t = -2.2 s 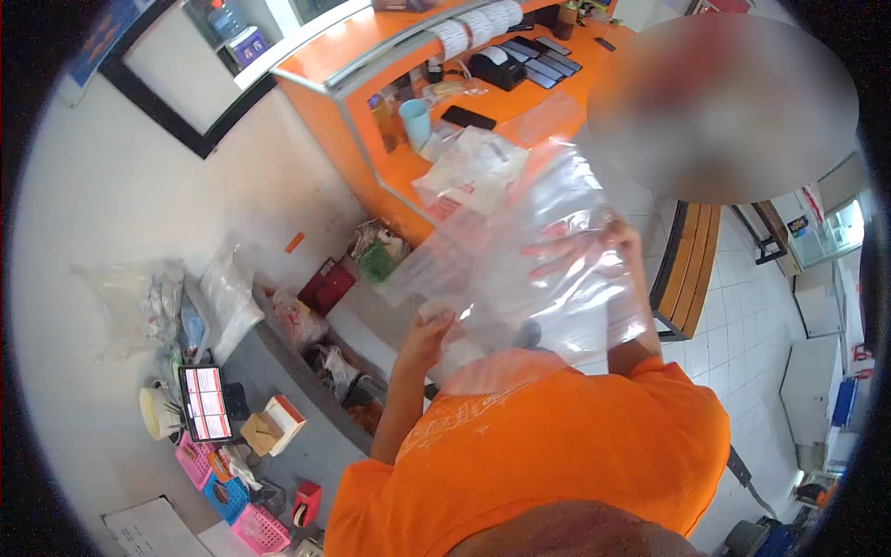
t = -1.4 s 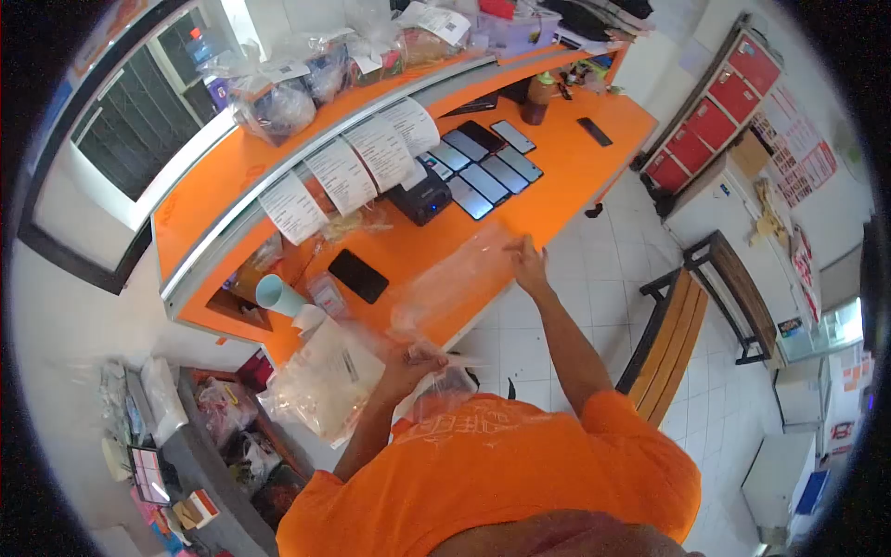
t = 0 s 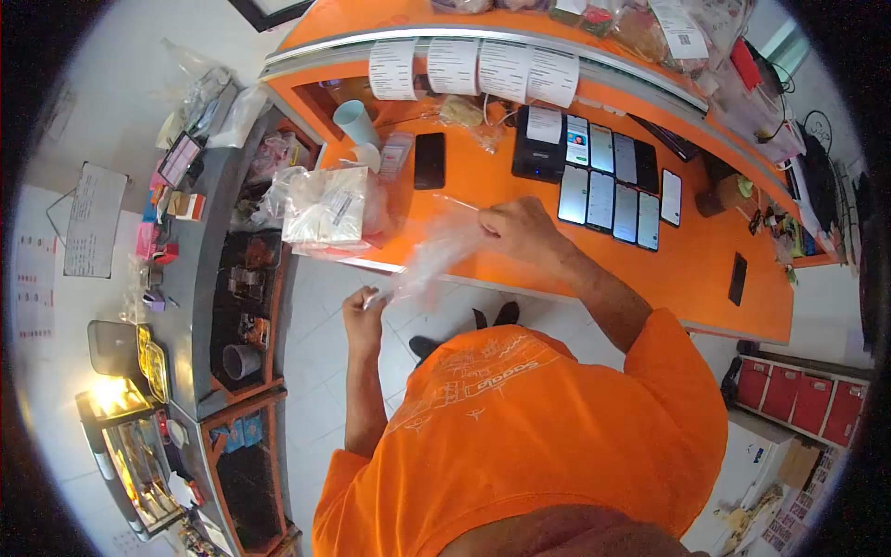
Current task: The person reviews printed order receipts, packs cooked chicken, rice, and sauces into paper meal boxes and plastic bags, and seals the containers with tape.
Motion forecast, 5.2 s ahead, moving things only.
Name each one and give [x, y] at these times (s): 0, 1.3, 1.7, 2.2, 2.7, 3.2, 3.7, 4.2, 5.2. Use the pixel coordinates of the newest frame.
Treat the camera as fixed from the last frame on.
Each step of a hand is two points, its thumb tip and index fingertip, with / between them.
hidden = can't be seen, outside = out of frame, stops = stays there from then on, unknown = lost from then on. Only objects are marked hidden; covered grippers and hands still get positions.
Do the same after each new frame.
clear plastic carrier bag: [434, 258] [271, 372] [317, 361] [234, 347] [183, 289] [175, 288] [168, 296] stops
left hand: [385, 295]/[375, 311] [281, 352]/[270, 343] [263, 411]/[268, 404] [214, 362]/[215, 357] [162, 318]/[165, 317] [165, 310]/[165, 316] [159, 313]/[159, 327] [160, 218]/[163, 224] [149, 209]/[151, 224]
right hand: [483, 238]/[492, 233] [329, 284]/[316, 282] [355, 330]/[347, 332] [217, 339]/[210, 336] [190, 300]/[176, 301] [180, 286]/[168, 296] [139, 271]/[136, 269] [168, 183]/[176, 173] [158, 199]/[162, 207]

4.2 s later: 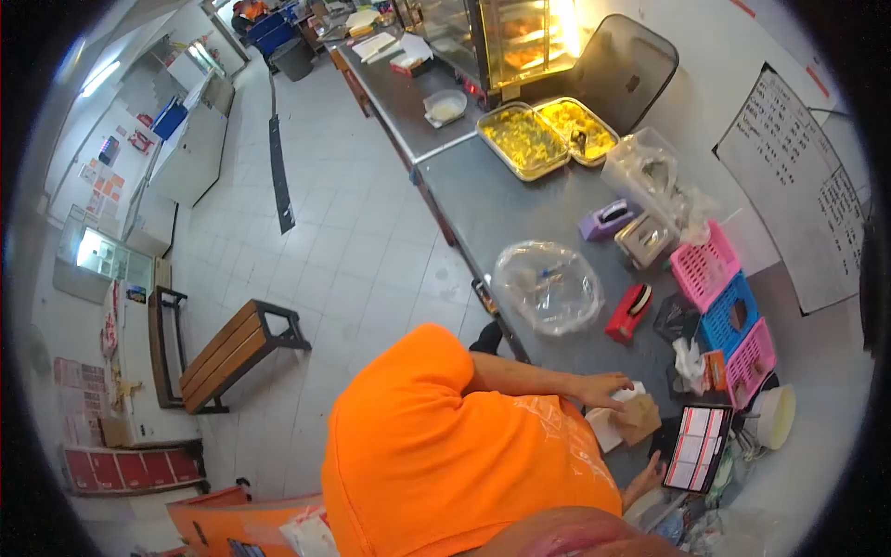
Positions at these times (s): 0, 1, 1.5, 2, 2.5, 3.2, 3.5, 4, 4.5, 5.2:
clear plastic carrier bag: [547, 287] [547, 287] [547, 274] [554, 299] [553, 301] [565, 294] [573, 293] [577, 311] stops
white and red meal box: [610, 423] [624, 404] [537, 312] [554, 307] [556, 305] [547, 304] [564, 301] [569, 312] stops
small brown paper box: [636, 418] [648, 420] [572, 320] [579, 300] [571, 296] [566, 295] [583, 297] [590, 315] [590, 319] [604, 328]
left hand: [623, 411]/[630, 388] [644, 426]/[643, 384] [524, 264]/[517, 267] [540, 281]/[545, 280] [530, 275]/[535, 276] [539, 237]/[546, 238] [554, 225]/[558, 230] [549, 282]/[557, 281] [559, 281]/[568, 276] [590, 260]/[589, 242]
right hand: [657, 455]/[662, 463] [647, 437]/[647, 413] [582, 333]/[566, 310] [571, 297]/[563, 294] [578, 303]/[605, 305] [631, 287]/[635, 283] [640, 290]/[641, 273] [617, 321]/[620, 313] [583, 337]/[599, 307] [699, 384]/[701, 382]

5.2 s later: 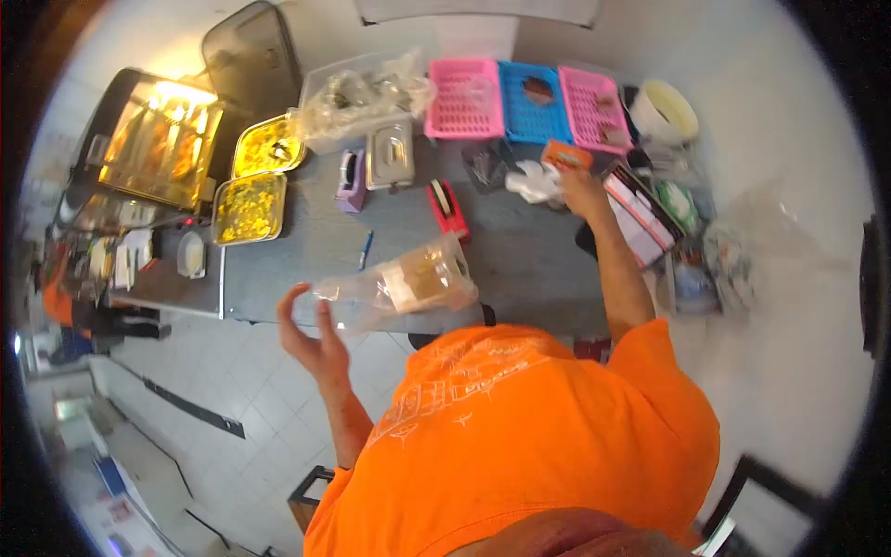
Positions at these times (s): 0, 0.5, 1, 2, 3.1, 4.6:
clear plastic carrier bag: [406, 283] [406, 283] [406, 283] [400, 284] [420, 269] [357, 274]
white and red meal box: [406, 284] [406, 284] [406, 284] hidden [418, 284] [390, 292]
small brown paper box: [429, 273] [429, 273] [429, 273] hidden [424, 274] [375, 265]
left hand: [318, 300]/[303, 288] [572, 240]/[562, 224] [581, 217]/[559, 178] [328, 311]/[332, 306] [394, 299]/[389, 262] [356, 246]/[367, 224]
right hand: [564, 187]/[565, 181] [567, 187]/[569, 182] [631, 163]/[624, 152] [380, 308]/[377, 298] [465, 312]/[460, 248] [493, 181]/[492, 185]

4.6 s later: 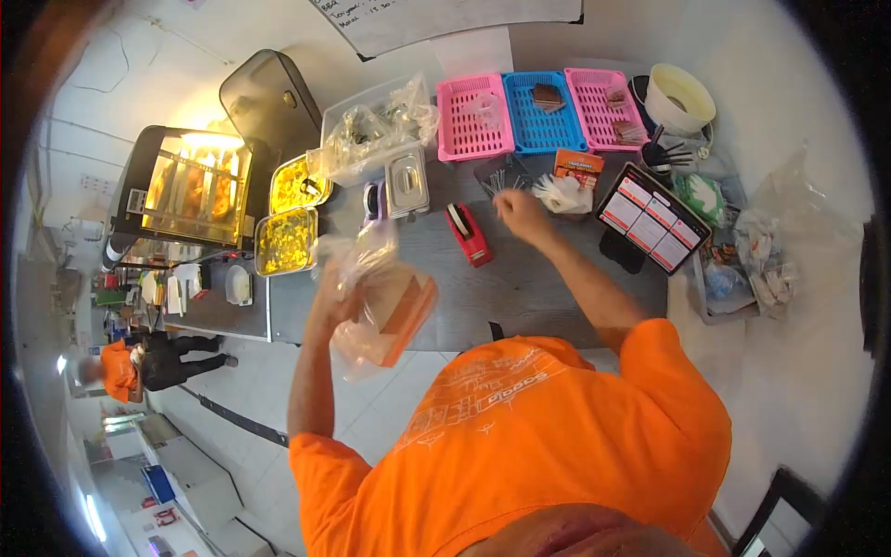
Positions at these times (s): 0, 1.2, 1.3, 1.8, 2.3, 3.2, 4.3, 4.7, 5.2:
clear plastic carrier bag: [373, 304] [430, 314] [431, 313] [426, 314] [422, 311] [412, 313] [425, 318] [412, 349] [472, 371]
white and red meal box: [406, 317] hidden hidden hidden hidden hidden [439, 317] [450, 326] [508, 352]
small brown paper box: [386, 295] [420, 293] [420, 293] [420, 293] [420, 293] [420, 293] [421, 309] [415, 343] [475, 360]
thin white cable tie: hidden hidden hidden [416, 305] [408, 304] [406, 307] [378, 340] [365, 355] [432, 344]
left hand: [365, 280]/[373, 260] [399, 317]/[404, 309] [402, 315]/[405, 307] [402, 311]/[399, 307] [401, 310]/[401, 307] [402, 308]/[409, 306] [408, 317]/[400, 305] [355, 362]/[373, 338] [466, 400]/[450, 347]
right hand: [497, 202]/[498, 205] [433, 301]/[434, 302] [433, 299]/[435, 297] [422, 301]/[427, 296] [414, 301]/[416, 295] [415, 308]/[412, 299] [446, 287]/[456, 271] [452, 369]/[455, 307] [505, 367]/[479, 360]

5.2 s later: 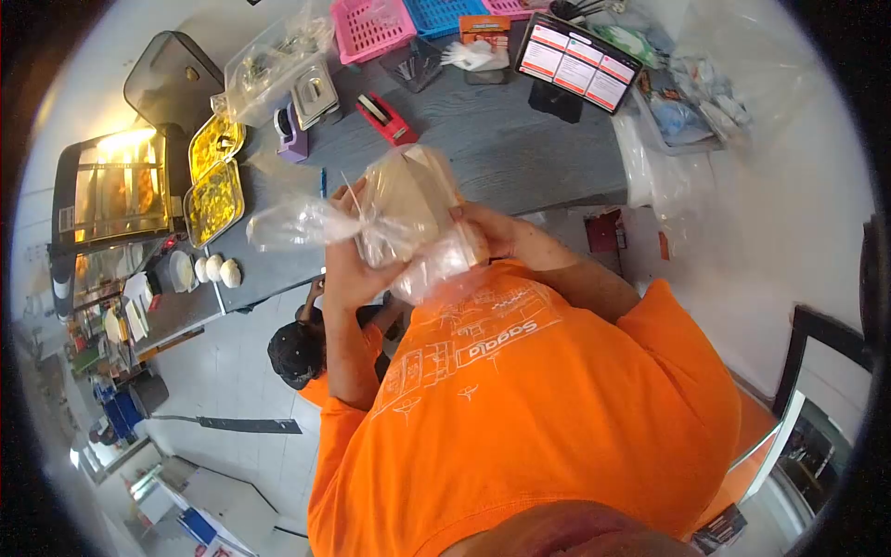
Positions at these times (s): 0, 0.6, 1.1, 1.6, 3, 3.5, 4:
clear plastic carrier bag: [411, 223] [469, 175] [408, 142] [370, 159] [469, 146] stops
flat clear plastic bag: hidden hidden hidden hidden hidden outside [571, 553]
white and red meal box: [445, 188] [501, 182] [459, 158] [452, 114] [480, 169] [474, 183] [474, 183]
small brown paper box: [406, 199] [477, 152] [412, 96] [354, 115] [474, 134] stops
left hand: [410, 254]/[369, 185] [467, 203]/[425, 147] [384, 183]/[419, 152] [329, 197]/[381, 152] [454, 179]/[449, 164] [547, 370]/[558, 347] [564, 556]/outside
right hand: [448, 208]/[419, 218] [505, 209]/[514, 171] [474, 208]/[491, 131] [460, 265]/[427, 190] [549, 263]/[560, 250] [584, 536]/[592, 533] [584, 545]/[588, 541]

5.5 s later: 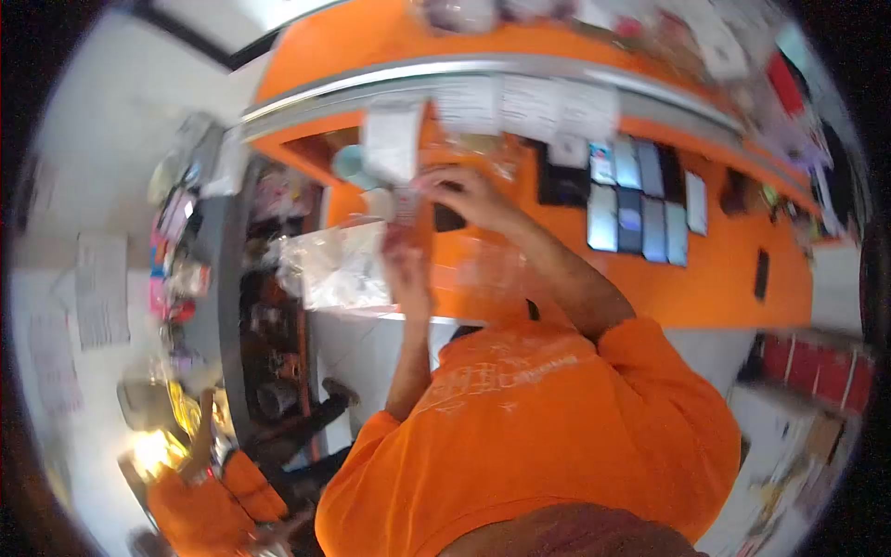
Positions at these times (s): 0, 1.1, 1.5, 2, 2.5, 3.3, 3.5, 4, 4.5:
printed order receipt: [393, 139] [398, 298] [263, 444] [209, 437] [179, 405] [176, 344] [175, 341] [162, 372] [156, 350]
left hand: [426, 250]/[398, 231] [408, 318]/[376, 298] [248, 445]/[248, 432] [209, 440]/[213, 436] [183, 409]/[187, 406] [173, 343]/[177, 340] [179, 344]/[182, 342] [165, 376]/[167, 369] [157, 352]/[158, 346]
right hand: [427, 201]/[418, 185] [495, 292]/[491, 285] [286, 436]/[289, 431] [224, 347]/[222, 339] [184, 319]/[182, 307] [167, 328]/[170, 329] [164, 335]/[167, 332] [178, 319]/[183, 318] [168, 324]/[171, 323]

